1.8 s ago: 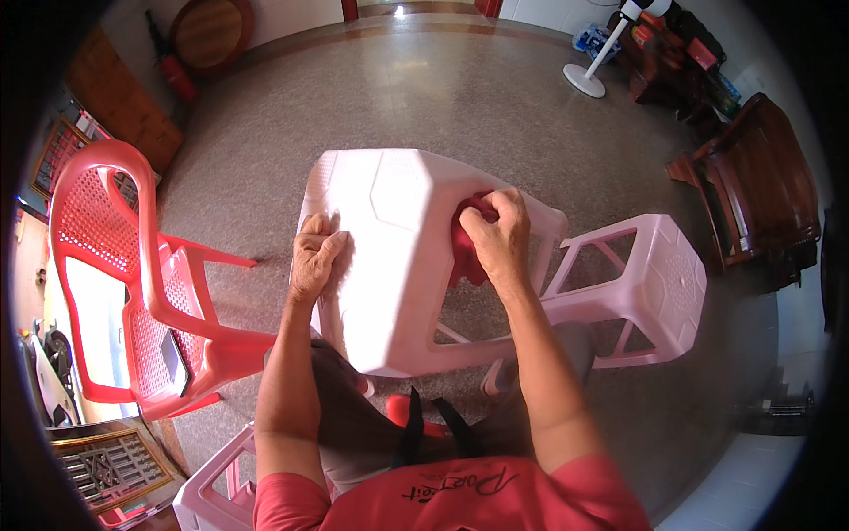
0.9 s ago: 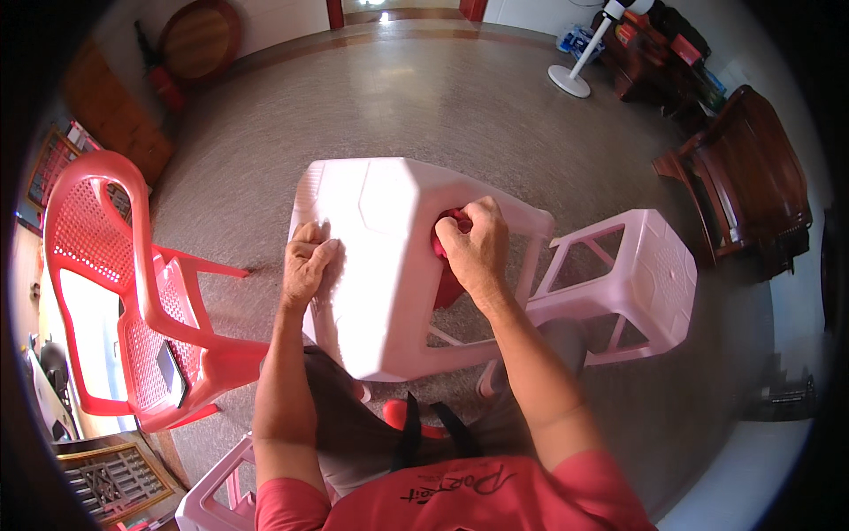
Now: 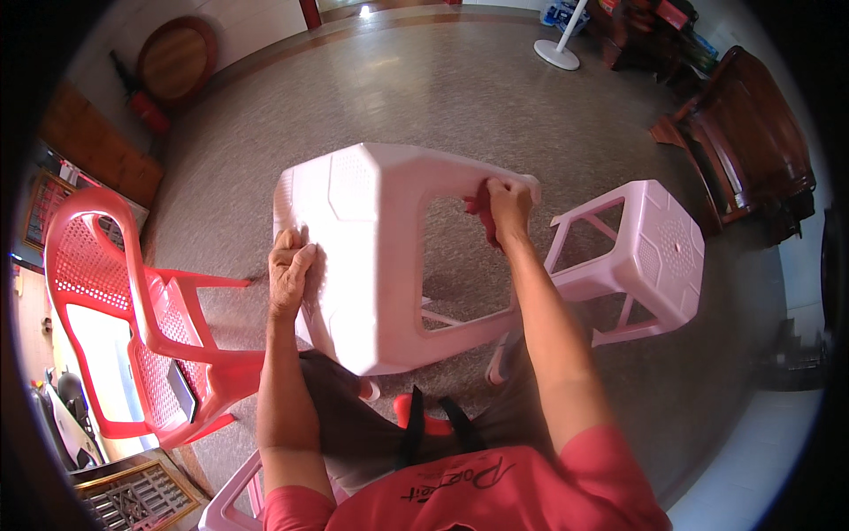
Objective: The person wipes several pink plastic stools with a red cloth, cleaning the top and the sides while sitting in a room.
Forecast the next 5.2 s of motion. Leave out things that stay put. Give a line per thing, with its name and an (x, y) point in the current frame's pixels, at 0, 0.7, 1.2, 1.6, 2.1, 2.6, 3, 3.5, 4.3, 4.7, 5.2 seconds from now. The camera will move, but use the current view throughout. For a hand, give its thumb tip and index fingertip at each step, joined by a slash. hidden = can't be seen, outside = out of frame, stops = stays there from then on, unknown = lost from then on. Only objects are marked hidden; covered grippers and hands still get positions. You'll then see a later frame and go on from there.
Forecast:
pink plastic stool: (398, 256) (386, 239) (372, 235) (375, 231) (373, 233) (377, 236) (380, 250) (383, 245) (376, 239) (377, 238) (362, 231)
red cloth: (484, 210) (412, 269) (467, 273) (411, 298) (486, 290) (428, 269) (424, 298) (500, 289) (476, 243) (394, 278) (445, 236)
left hand: (310, 247)/(300, 266) (303, 222)/(307, 243) (285, 225)/(292, 253) (284, 223)/(292, 248) (264, 240)/(268, 261) (263, 244)/(269, 257) (257, 251)/(263, 262) (259, 250)/(262, 263) (259, 241)/(268, 256) (267, 234)/(276, 252) (268, 235)/(275, 259)
right hand: (490, 180)/(479, 188) (410, 259)/(423, 263) (464, 286)/(473, 285) (408, 282)/(419, 279) (487, 256)/(493, 256) (419, 280)/(426, 281) (418, 313)/(427, 306) (500, 253)/(496, 258) (489, 243)/(495, 252) (402, 280)/(409, 288) (465, 237)/(468, 246)

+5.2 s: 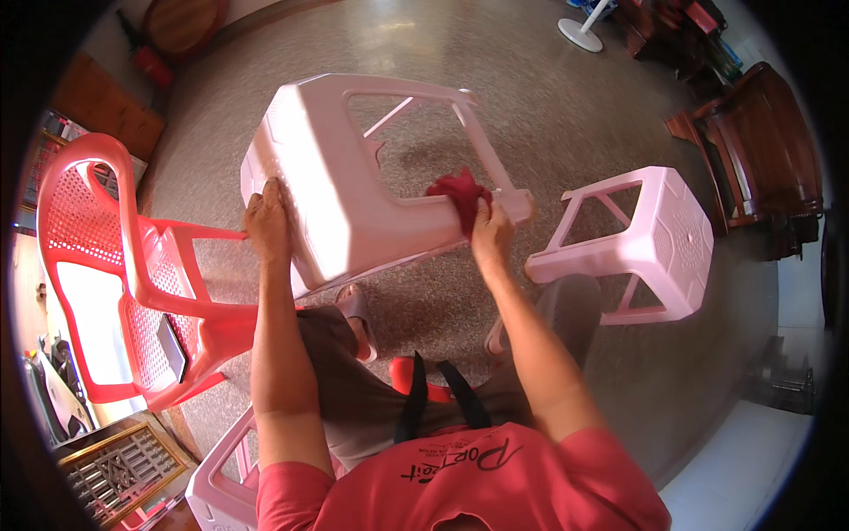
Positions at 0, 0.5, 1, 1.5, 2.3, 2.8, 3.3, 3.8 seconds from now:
pink plastic stool: (374, 182) (358, 180) (350, 177) (363, 187) (407, 221) stops
red cloth: (460, 195) (484, 243) (420, 243) (453, 219) (479, 188) (451, 201) (405, 108) (408, 275)
left hand: (273, 181)/(278, 207) (283, 173)/(294, 203) (316, 175)/(317, 191) (321, 179)/(320, 190) (331, 219)/(323, 187) (322, 221)/(302, 166) (314, 216)/(310, 158) (310, 220)/(306, 162)
right hand: (482, 197)/(483, 207) (510, 205)/(501, 206) (454, 204)/(430, 197) (484, 167)/(463, 155) (489, 136)/(471, 133) (458, 152)/(444, 143) (408, 97)/(407, 120) (396, 318)/(413, 308)

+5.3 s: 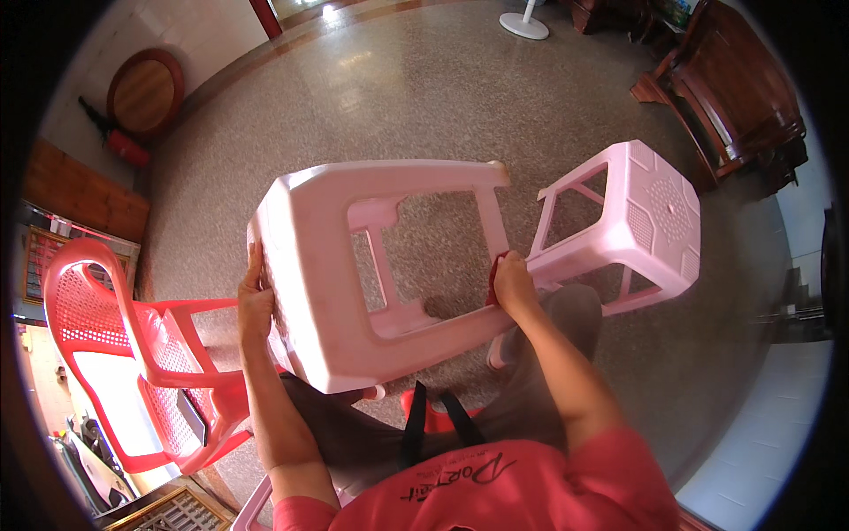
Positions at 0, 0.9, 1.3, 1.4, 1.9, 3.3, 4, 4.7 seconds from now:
red cloth: (495, 277) (472, 303) (386, 289) (387, 291) (479, 291) (498, 296) (437, 310) (513, 287)
left hand: (276, 289)/(259, 243) (286, 274)/(272, 230) (290, 272)/(277, 231) (290, 274)/(277, 234) (292, 275)/(275, 234) (293, 275)/(281, 233) (279, 280)/(265, 246) (277, 280)/(259, 248)
right hand: (499, 257)/(508, 260) (479, 300)/(486, 304) (369, 330)/(378, 309) (367, 325)/(377, 305) (477, 283)/(485, 287) (499, 280)/(506, 286) (449, 298)/(458, 286) (522, 270)/(526, 270)

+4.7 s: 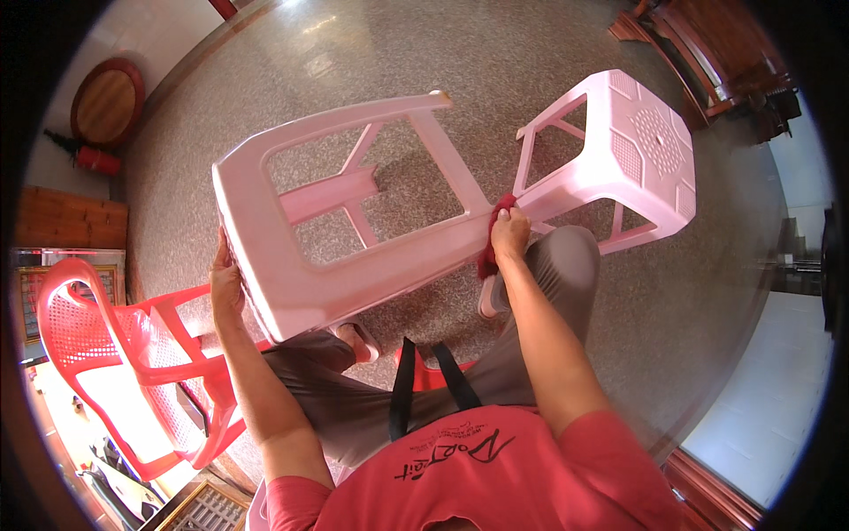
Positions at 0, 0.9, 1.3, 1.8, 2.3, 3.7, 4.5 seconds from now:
pink plastic stool: (352, 219) (356, 215) (356, 217) (350, 219) (350, 213) (352, 195) (327, 195)
red cloth: (495, 231) (482, 245) (445, 227) (304, 280) (428, 249) (479, 240) (404, 177)
left hand: (247, 256)/(226, 228) (249, 250)/(229, 223) (251, 249)/(229, 221) (253, 249)/(234, 219) (257, 246)/(240, 212) (251, 220)/(280, 216) (247, 251)/(279, 232)
right hand: (502, 212)/(507, 212) (503, 210)/(505, 214) (438, 233)/(446, 240) (303, 328)/(302, 290) (414, 278)/(432, 247) (482, 239)/(499, 226) (394, 175)/(409, 150)

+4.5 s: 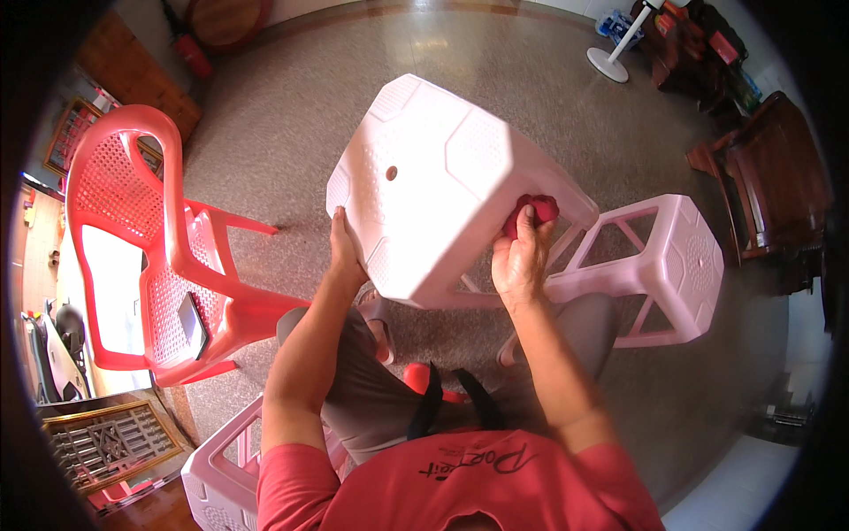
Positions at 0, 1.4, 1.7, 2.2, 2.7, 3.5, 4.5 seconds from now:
pink plastic stool: (454, 196) (457, 206) (457, 212) (457, 214) (450, 204) (433, 185) (459, 231)
red cloth: (531, 212) (442, 196) (524, 140) (489, 163) (455, 274) (516, 285) (504, 148)
left hand: (345, 208)/(376, 207) (333, 197)/(365, 190) (337, 197)/(368, 193) (339, 194)/(370, 186) (332, 192)/(361, 182) (307, 205)/(334, 190) (338, 190)/(373, 190)
right hand: (530, 207)/(539, 194) (427, 221)/(431, 202) (517, 142)/(531, 135) (453, 190)/(467, 179) (433, 297)/(445, 280) (529, 261)/(522, 266) (501, 152)/(510, 134)

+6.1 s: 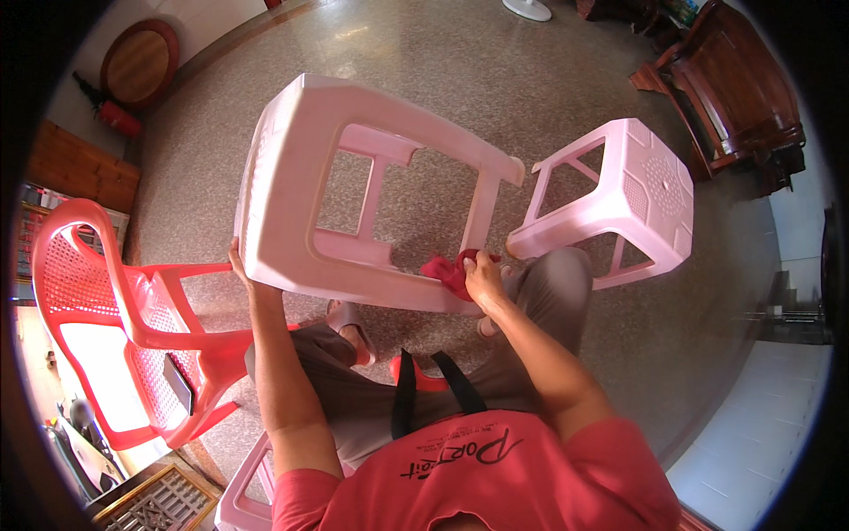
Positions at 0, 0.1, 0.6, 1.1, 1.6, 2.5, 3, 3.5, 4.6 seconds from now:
pink plastic stool: (371, 199) (373, 199) (373, 200) (365, 185) (349, 178) (340, 176) (339, 174) (343, 174) hidden
red cloth: (454, 272) (452, 279) (466, 282) (473, 198) (467, 239) (313, 194) (416, 222) (478, 249) (430, 232)
right hand: (464, 259)/(474, 261) (464, 266)/(471, 269) (474, 252)/(469, 260) (471, 187)/(478, 186) (459, 232)/(468, 234) (310, 227)/(315, 203) (418, 218)/(424, 205) (484, 217)/(487, 221) (435, 228)/(438, 213)

